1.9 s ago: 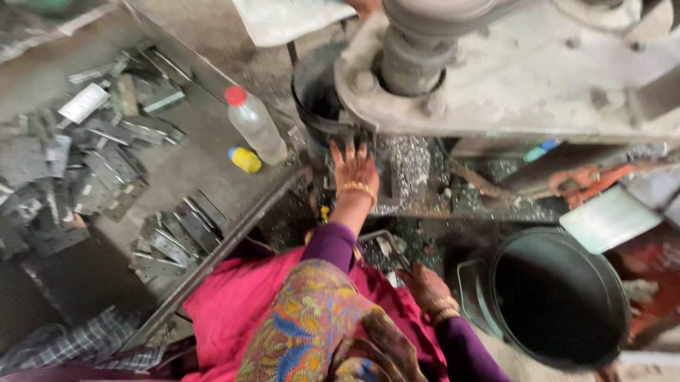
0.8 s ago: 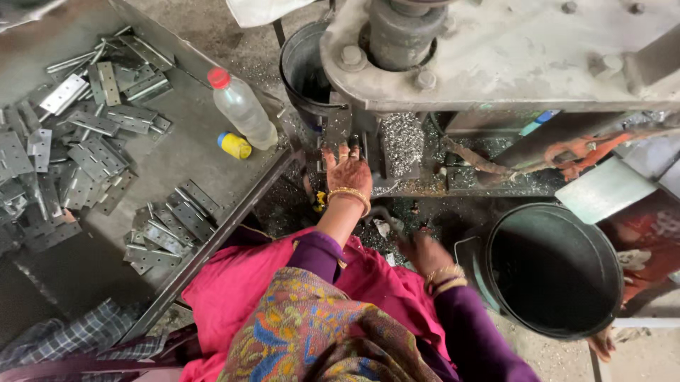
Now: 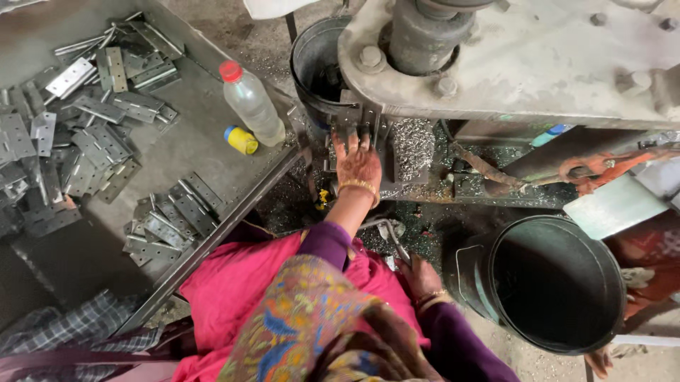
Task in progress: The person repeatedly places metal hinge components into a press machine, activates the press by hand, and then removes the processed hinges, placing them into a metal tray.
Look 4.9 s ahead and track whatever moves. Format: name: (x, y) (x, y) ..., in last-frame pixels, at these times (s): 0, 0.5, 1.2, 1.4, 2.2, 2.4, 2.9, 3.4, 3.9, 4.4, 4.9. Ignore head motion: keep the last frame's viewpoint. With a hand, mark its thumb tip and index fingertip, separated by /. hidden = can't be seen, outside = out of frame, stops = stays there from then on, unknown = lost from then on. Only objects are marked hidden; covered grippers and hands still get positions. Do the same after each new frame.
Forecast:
bent metal press lever: (394, 240) (409, 235) (410, 232) (413, 220) (401, 222) (397, 223) (394, 237) (395, 237) (397, 223) (388, 237) (398, 238)
steel hinge: (202, 196) (202, 196) (206, 193) (203, 182) (378, 214) (378, 160) (372, 154) (370, 149) (366, 127) (357, 126) (368, 121)
left hand: (369, 160)/(371, 145) (367, 127)/(369, 114) (224, 195)/(217, 180) (230, 197)/(225, 182) (365, 207)/(369, 199) (370, 173)/(367, 157) (372, 176)/(369, 172) (370, 175)/(369, 166) (367, 162)/(367, 150) (361, 163)/(362, 144) (371, 152)/(367, 131)
right hand: (400, 259)/(406, 256) (407, 259)/(413, 260) (414, 260)/(420, 254) (416, 249)/(430, 237) (400, 231)/(406, 206) (414, 238)/(427, 214) (397, 253)/(411, 256) (399, 259)/(409, 259) (401, 260)/(413, 260) (397, 259)/(409, 260) (400, 265)/(402, 261)

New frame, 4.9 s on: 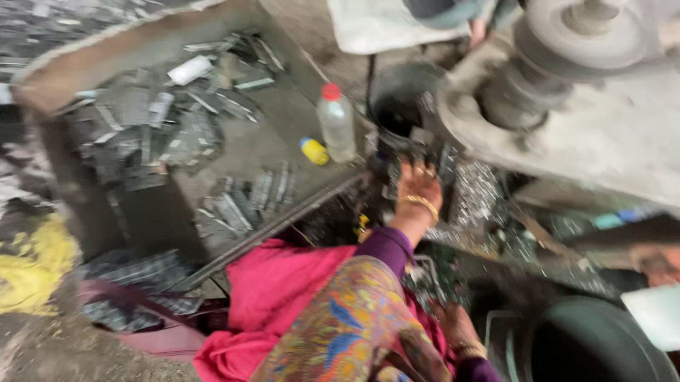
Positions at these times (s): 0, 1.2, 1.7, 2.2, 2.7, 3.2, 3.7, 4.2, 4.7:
bent metal press lever: (433, 278) (435, 265) (429, 276) (425, 278) (434, 268) (435, 265) (439, 265) (436, 263) (418, 278)
steel hinge: (433, 161) (430, 188) (429, 185) (429, 179) (439, 162) (444, 159) (444, 159) (444, 159) hidden
steel hinge: (263, 188) (263, 188) (263, 188) (263, 188) (263, 188) (263, 188) (269, 189) (435, 188) (424, 185)
left hand: (430, 189)/(430, 170) (426, 210)/(422, 202) (425, 209)/(425, 200) (423, 207)/(421, 202) (427, 202)/(427, 191) (318, 192)/(307, 173) (288, 194)/(275, 177) (432, 204)/(428, 192) (420, 208)/(419, 193)
right hand: (431, 306)/(432, 302) (433, 288)/(447, 295) (432, 298)/(438, 299) (427, 301)/(433, 304) (431, 305)/(438, 307) (439, 300)/(447, 301) (439, 295)/(449, 300) (434, 289)/(446, 294) (418, 302)/(430, 306)

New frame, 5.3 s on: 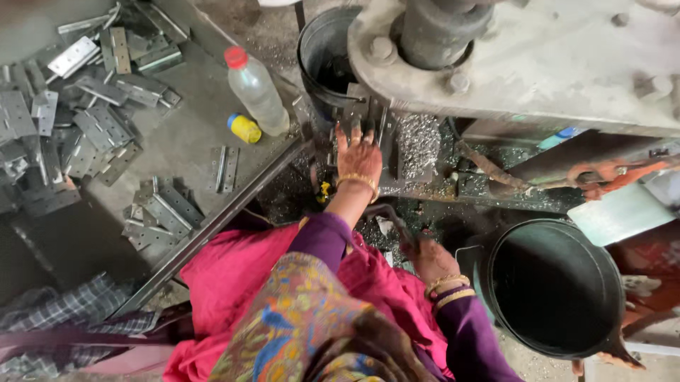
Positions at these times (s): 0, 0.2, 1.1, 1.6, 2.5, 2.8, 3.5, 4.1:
steel hinge: (373, 125) (377, 123) (387, 138) (379, 164) (379, 153) (385, 142) (378, 122) (385, 119)
left hand: (370, 159)/(371, 149) (374, 157)/(376, 140) (397, 176)/(394, 152) (373, 179)/(372, 168) (378, 171)/(376, 157) (382, 166)/(379, 157) (380, 154)/(378, 139) (333, 161)/(324, 146)
right hand: (400, 257)/(408, 258) (400, 256)/(409, 259) (407, 248)/(417, 249) (407, 242)/(423, 245) (403, 248)/(413, 250) (406, 251)/(417, 254) (402, 253)/(413, 255) (404, 255)/(407, 255)

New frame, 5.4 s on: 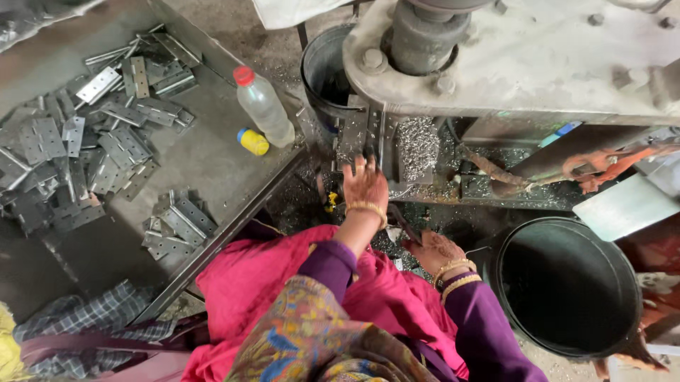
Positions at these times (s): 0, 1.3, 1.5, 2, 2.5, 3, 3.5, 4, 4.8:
steel hinge: (369, 159) (368, 122) (374, 111) (382, 125) (374, 155) (376, 143) (373, 137) (372, 120) (384, 122)
left hand: (377, 182)/(373, 175) (373, 148)/(372, 136) (380, 148)/(379, 130) (401, 153)/(395, 142) (383, 183)/(370, 170) (375, 167)/(373, 158) (372, 162)/(372, 155) (373, 155)/(374, 140) (421, 293)/(423, 268)
right hand: (406, 249)/(421, 253) (403, 252)/(412, 258) (405, 249)/(417, 252) (406, 245)/(421, 247) (401, 240)/(420, 244) (403, 257)/(412, 255) (404, 257)/(414, 260) (408, 257)/(416, 256) (423, 243)/(443, 233)

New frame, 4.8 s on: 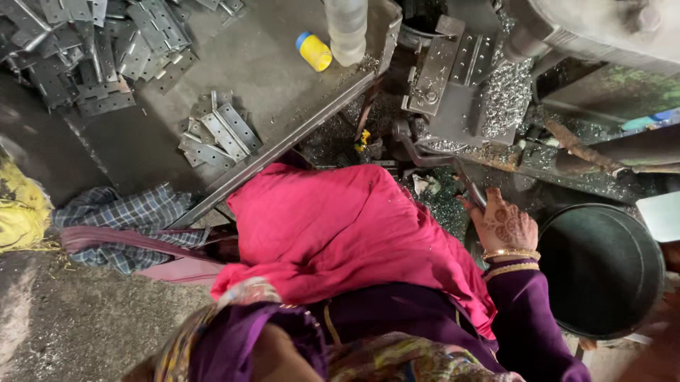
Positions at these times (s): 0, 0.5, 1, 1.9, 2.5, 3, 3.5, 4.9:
bent metal press lever: (462, 175) (467, 180) (458, 181) (458, 179) (445, 186) (438, 191) (442, 190) (449, 181)
steel hinge: hidden hidden (280, 91) (416, 89) (456, 93) (460, 80) (463, 64) (447, 97)
left hand: (479, 262)/(482, 236) (259, 117)/(232, 100) (297, 92)/(294, 84) (387, 93)/(390, 67) (441, 121)/(439, 110) (448, 108)/(449, 92) (450, 95)/(453, 82) (441, 123)/(439, 111)
right hand: (469, 208)/(492, 201) (469, 207)/(493, 196) (456, 210)/(479, 201) (458, 208)/(473, 200) (444, 212)/(455, 215) (439, 214)/(448, 215) (440, 217)/(447, 219) (450, 211)/(462, 210)

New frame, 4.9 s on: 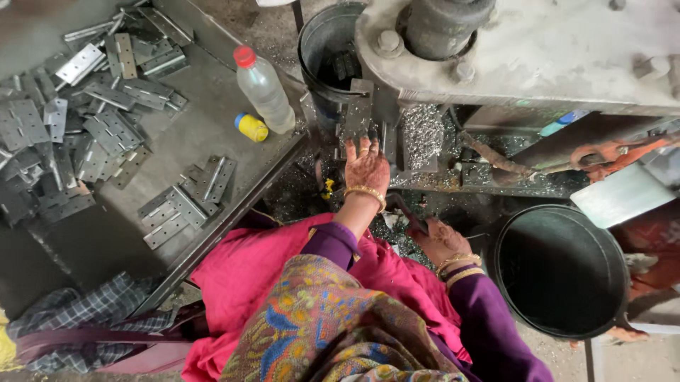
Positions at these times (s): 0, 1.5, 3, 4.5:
steel hinge: (377, 141) (384, 110) (384, 110) hidden
steel hinge: (216, 178) (216, 178) (378, 148) (380, 116)
left hand: (381, 162)/(378, 152) (312, 154)/(307, 143) (383, 166)/(378, 152) (380, 146)/(382, 133)
right hand: (413, 239)/(424, 236) (406, 247)/(415, 246) (412, 236)/(427, 232) (406, 246)/(415, 246)

